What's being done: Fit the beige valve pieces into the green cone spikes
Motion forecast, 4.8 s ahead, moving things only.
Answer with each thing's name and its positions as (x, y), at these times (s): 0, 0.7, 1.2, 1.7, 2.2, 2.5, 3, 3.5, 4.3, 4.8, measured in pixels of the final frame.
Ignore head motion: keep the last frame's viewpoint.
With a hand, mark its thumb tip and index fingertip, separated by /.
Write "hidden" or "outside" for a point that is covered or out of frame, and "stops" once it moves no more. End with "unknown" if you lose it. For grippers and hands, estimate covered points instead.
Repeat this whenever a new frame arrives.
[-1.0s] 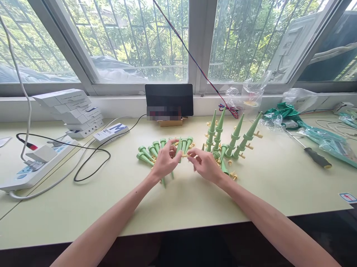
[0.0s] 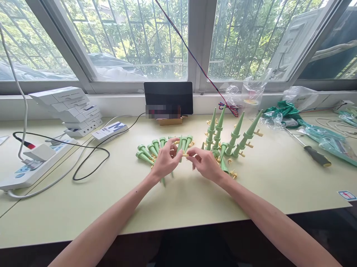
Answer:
right hand: (188, 157)/(187, 158) (188, 157)/(187, 158) (188, 157)/(187, 158) (188, 157)/(188, 159) (189, 156)/(188, 160) (189, 155)/(189, 161) (189, 154)/(191, 164) (189, 152)/(195, 165) (187, 153)/(190, 164) (187, 154)/(189, 162)

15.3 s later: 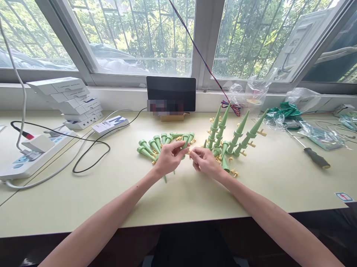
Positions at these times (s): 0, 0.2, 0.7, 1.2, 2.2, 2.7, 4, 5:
green cone spike: (184, 148) (184, 148) (184, 147) (179, 145) (187, 155) (200, 154) (203, 147) (203, 145)
left hand: (189, 149)/(189, 150) (189, 149)/(190, 149) (189, 150)/(190, 150) (187, 143)/(185, 145) (193, 161)/(194, 161) (180, 152)/(185, 150) (187, 162)/(194, 164) (188, 165)/(195, 167)
right hand: (189, 152)/(193, 160) (190, 152)/(193, 159) (191, 150)/(194, 160) (191, 146)/(193, 158) (189, 151)/(191, 154) (207, 144)/(205, 149) (208, 130)/(208, 136) (207, 136)/(209, 132)

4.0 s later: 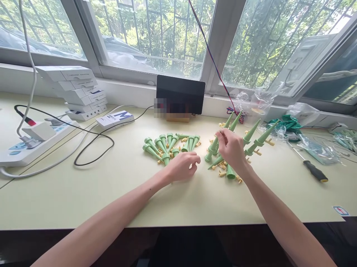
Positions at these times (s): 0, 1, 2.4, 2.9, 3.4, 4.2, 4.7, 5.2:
green cone spike: (230, 171) (230, 171) (232, 166) (212, 173) (199, 171) (201, 173) stops
green cone spike: (216, 162) (216, 162) (216, 162) (216, 162) (216, 162) (213, 161) (208, 162) (208, 162)
left hand: (193, 164)/(199, 167) (193, 166)/(200, 170) (195, 171)/(201, 174) (204, 176)/(212, 169) (194, 166)/(201, 169) stops
right hand: (219, 133)/(217, 139) (217, 140)/(219, 135) (234, 169)/(234, 165) (217, 180)/(214, 176) (227, 164)/(225, 161) (222, 159)/(219, 153) (217, 162)/(214, 158) (230, 157)/(225, 157)

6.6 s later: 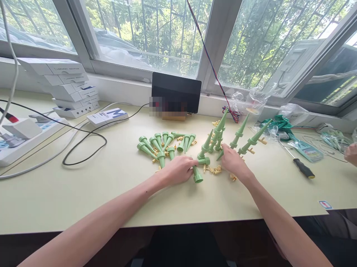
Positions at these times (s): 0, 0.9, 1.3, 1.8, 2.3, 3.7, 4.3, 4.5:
green cone spike: (197, 174) (197, 173) (197, 173) (197, 174) (196, 173) (196, 172) (190, 170) (190, 169)
stack of green spikes with valves: (239, 133) (229, 139) stops
stack of green spikes with valves: (253, 140) (253, 140) (253, 140) (258, 142) (255, 141) (247, 169) (230, 159) (229, 158)
left hand: (189, 168)/(196, 170) (189, 167)/(195, 170) (189, 168)/(195, 171) (189, 168)/(195, 170) (189, 167)/(196, 169) (189, 167)/(195, 169) (186, 163)/(192, 166) (185, 162)/(191, 164)
right hand: (228, 157)/(220, 148) (228, 153)/(221, 151) (223, 148)/(221, 147) (221, 148)/(220, 148) (212, 153)/(213, 154) (250, 174)/(252, 170) (237, 166)/(234, 165) (234, 164)/(233, 163)

